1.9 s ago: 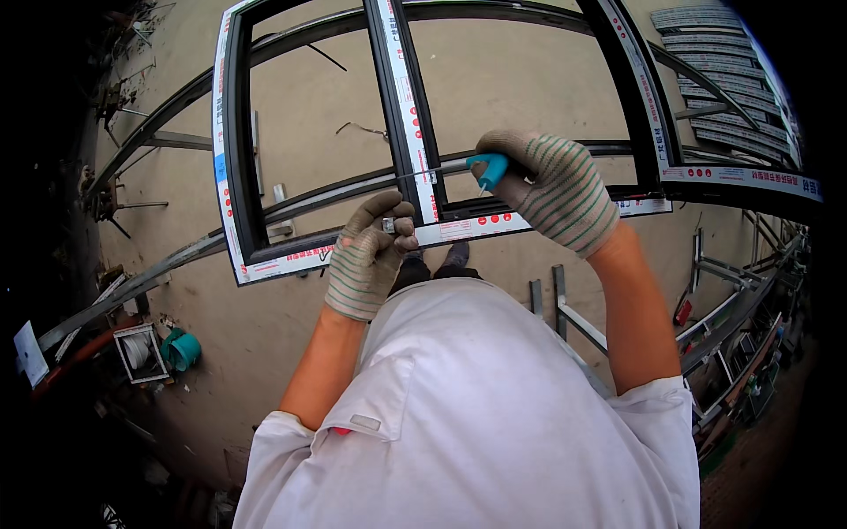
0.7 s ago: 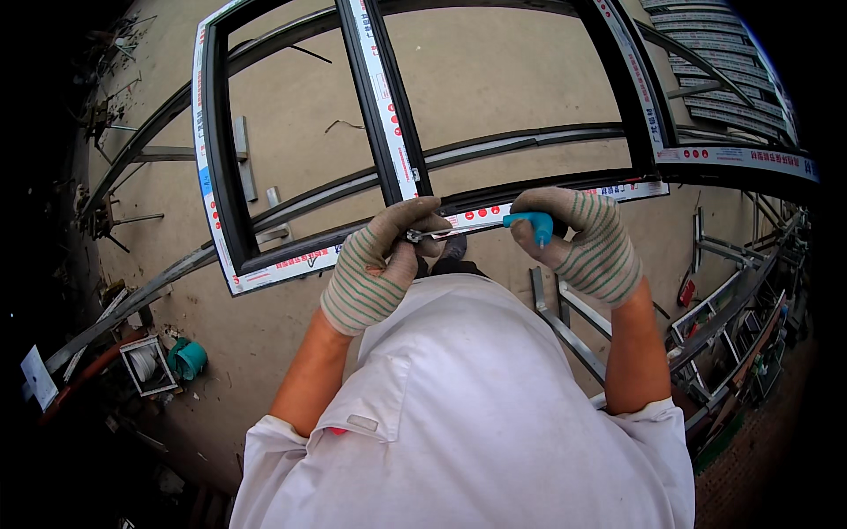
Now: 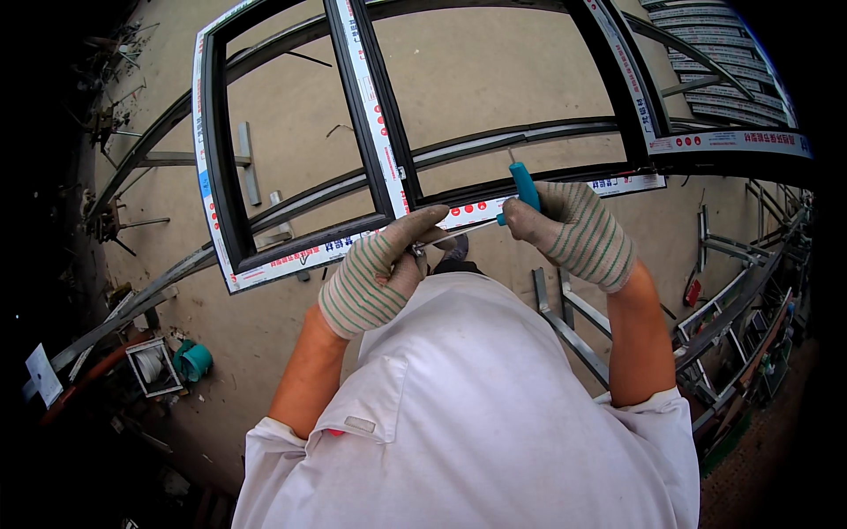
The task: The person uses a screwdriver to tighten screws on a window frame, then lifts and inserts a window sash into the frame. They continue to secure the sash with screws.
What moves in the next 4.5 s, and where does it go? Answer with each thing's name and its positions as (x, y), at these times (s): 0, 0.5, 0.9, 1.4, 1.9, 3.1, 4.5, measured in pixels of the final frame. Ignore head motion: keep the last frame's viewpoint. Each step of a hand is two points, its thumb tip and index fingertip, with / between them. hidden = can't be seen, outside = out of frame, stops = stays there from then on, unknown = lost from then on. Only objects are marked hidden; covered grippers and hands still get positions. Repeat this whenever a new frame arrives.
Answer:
teal T-handle screwdriver: (523, 193) (538, 201) (547, 197) (534, 162) (464, 102) (388, 58) (366, 44)
small metal lock keeper: (417, 247) (424, 217) (441, 212) (426, 180) (402, 130) (375, 81) (374, 83)
left hand: (396, 258)/(440, 210) (422, 229)/(423, 184) (448, 230)/(444, 184) (428, 191)/(431, 169) (407, 135)/(406, 118) (384, 81)/(336, 78) (382, 84)/(337, 73)
right hand: (503, 210)/(507, 220) (530, 198)/(524, 232) (544, 195)/(534, 229) (513, 162)/(519, 191) (458, 114)/(468, 111) (402, 43)/(386, 43) (373, 52)/(407, 47)

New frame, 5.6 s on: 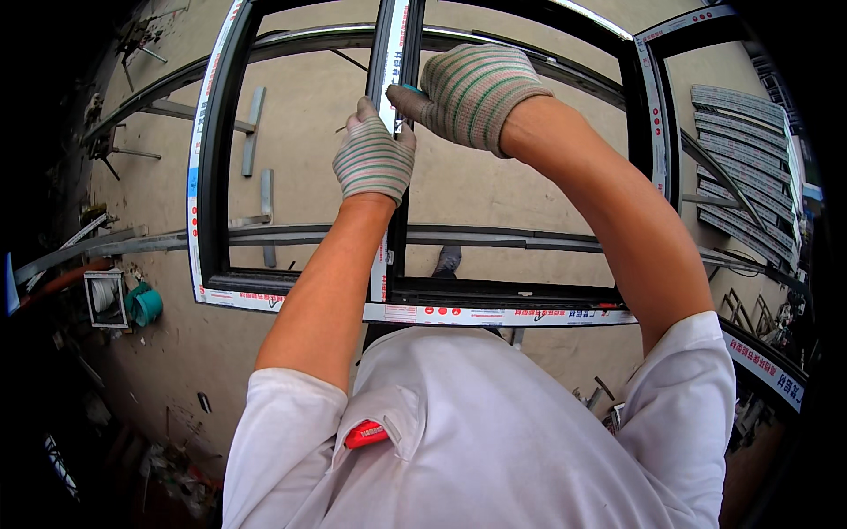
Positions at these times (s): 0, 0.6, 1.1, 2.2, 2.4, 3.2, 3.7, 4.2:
teal T-handle screwdriver: (412, 91) (403, 115) (421, 94) (423, 131) (408, 109) (426, 83) (423, 100) (421, 117)
right hand: (400, 100)/(450, 118) (403, 107)/(423, 101) (398, 98)/(414, 86) (403, 96)/(400, 86) (408, 114)/(406, 101) (405, 99)/(417, 57) (405, 107)/(449, 113) (404, 105)/(415, 95)

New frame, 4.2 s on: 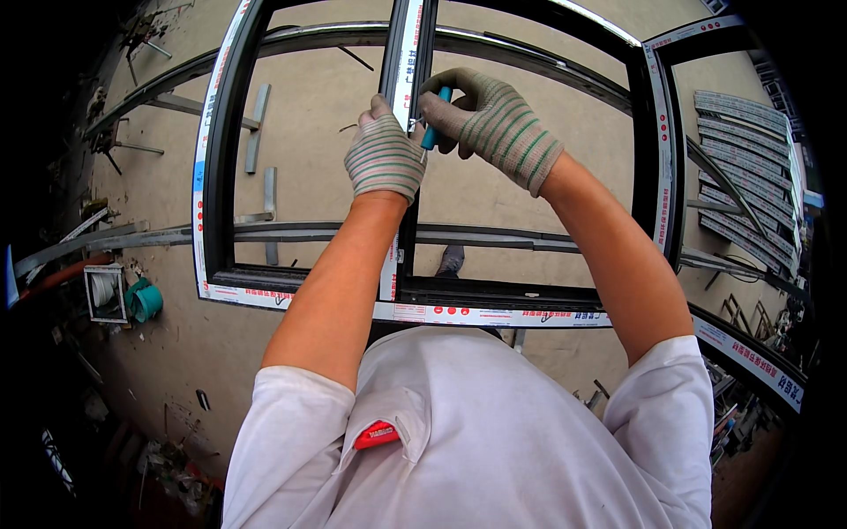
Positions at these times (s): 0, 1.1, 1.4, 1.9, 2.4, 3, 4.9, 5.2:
teal T-handle screwdriver: (435, 116) (445, 97) (430, 106) (432, 102) (434, 99) (429, 104) hidden hidden
left hand: (418, 130)/(378, 103) (417, 129)/(378, 102) (418, 128)/(376, 101) (416, 128)/(378, 102) (413, 132)/(399, 90) (410, 131)/(391, 100) (414, 138)/(420, 114) (416, 134)/(404, 103)
right hand: (420, 104)/(429, 94) (419, 101)/(429, 81) (405, 119)/(447, 109) (415, 96)/(458, 116) (414, 106)/(444, 106) (419, 116)/(439, 109) (446, 119)/(431, 118) (439, 124)/(428, 121)

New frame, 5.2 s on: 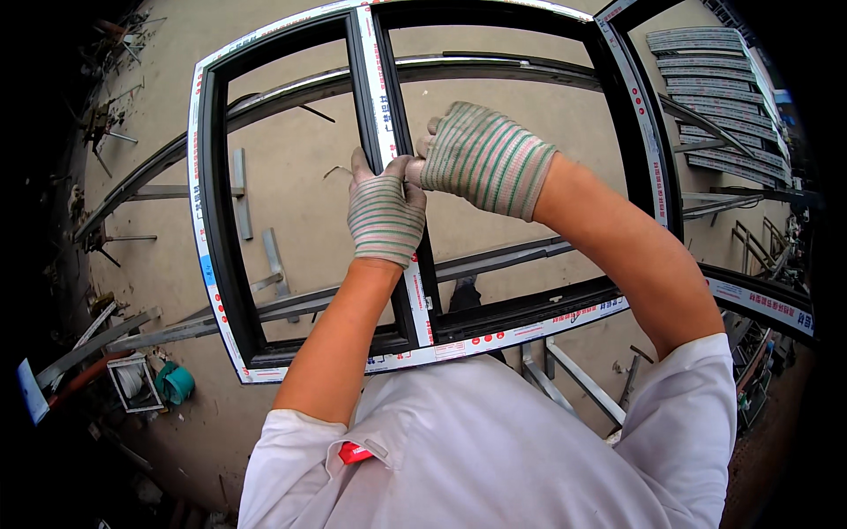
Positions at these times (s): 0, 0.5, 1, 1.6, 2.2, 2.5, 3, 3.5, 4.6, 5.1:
teal T-handle screwdriver: hidden hidden hidden hidden (570, 268) (570, 294) (572, 295) (572, 296) (602, 294) (766, 350)
small metal lock keeper: hidden hidden hidden (392, 115) (381, 61) (380, 57) (379, 49) (377, 41) (377, 41) hidden
left hand: (408, 177)/(387, 150) (396, 182)/(377, 142) (410, 174)/(374, 145) (393, 123)/(392, 102) (379, 70)/(379, 55) (378, 60)/(380, 44) (376, 53)/(375, 37) (376, 53)/(351, 31) (397, 183)/(358, 180) (396, 189)/(357, 190)
right hand: (431, 169)/(419, 169) (429, 156)/(414, 149) (429, 171)/(417, 162) (428, 80)/(419, 73) (559, 263)/(563, 256) (569, 289)/(571, 276) (571, 285)/(573, 273) (571, 285)/(573, 274) (599, 283)/(606, 265) (777, 334)/(779, 319)

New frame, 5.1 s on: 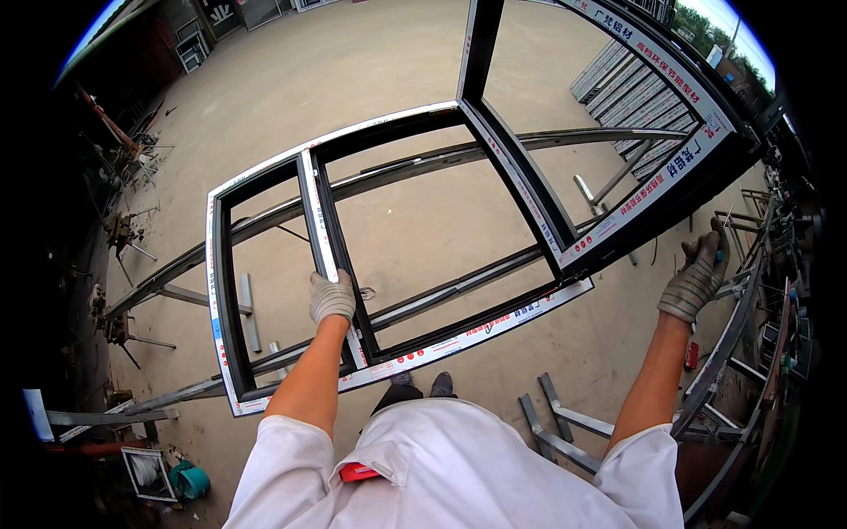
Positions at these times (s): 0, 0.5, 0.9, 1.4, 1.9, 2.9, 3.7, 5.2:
teal T-handle screwdriver: (716, 258) hidden hidden hidden hidden (410, 318) (366, 243) (367, 230)
black window sash with handle: (602, 119) (606, 112) (598, 115) (570, 120) (443, 174) (447, 224) (439, 216) (402, 193)
left hand: (341, 270)/(319, 278) (346, 267)/(328, 274) (340, 269)/(321, 277) (340, 270)/(321, 278) (350, 270)/(328, 278) (351, 306)/(353, 310) (339, 269)/(337, 273) (327, 175)/(327, 164)
right hand: (713, 232)/(712, 221) (711, 157)/(706, 138) (727, 141)/(693, 118) (693, 156)/(659, 144) (465, 232)/(479, 260) (393, 332)/(418, 323) (341, 246)/(365, 237) (356, 233)/(369, 219)

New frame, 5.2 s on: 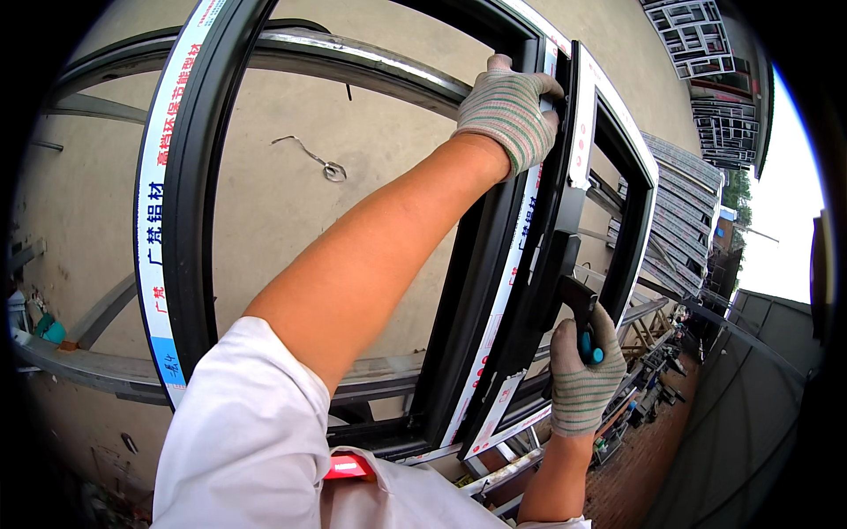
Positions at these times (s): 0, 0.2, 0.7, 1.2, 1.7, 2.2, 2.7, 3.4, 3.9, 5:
teal T-handle screwdriver: (592, 348) (591, 349) (602, 358) (598, 355) (597, 358) (590, 359) (580, 351) (584, 352) (584, 379) (529, 400)
black window sash with handle: (589, 245) (589, 240) (599, 246) (599, 247) (601, 247) (602, 244) (592, 241) (588, 235) (577, 261) (568, 317)
left hand: (547, 117)/(549, 92) (545, 118)/(548, 93) (541, 114)/(548, 95) (531, 115)/(545, 83) (545, 104)/(523, 65) (548, 111)/(542, 79) (547, 113)/(541, 74) (548, 111)/(540, 61) (543, 94)/(529, 43) (442, 419)/(435, 389)
right hand: (566, 319)/(579, 297) (566, 319)/(580, 297) (575, 330)/(590, 307) (571, 325)/(584, 304) (568, 328)/(584, 303) (563, 328)/(579, 302) (551, 321)/(567, 296) (556, 325)/(571, 301) (581, 343)/(586, 316) (515, 393)/(506, 380)

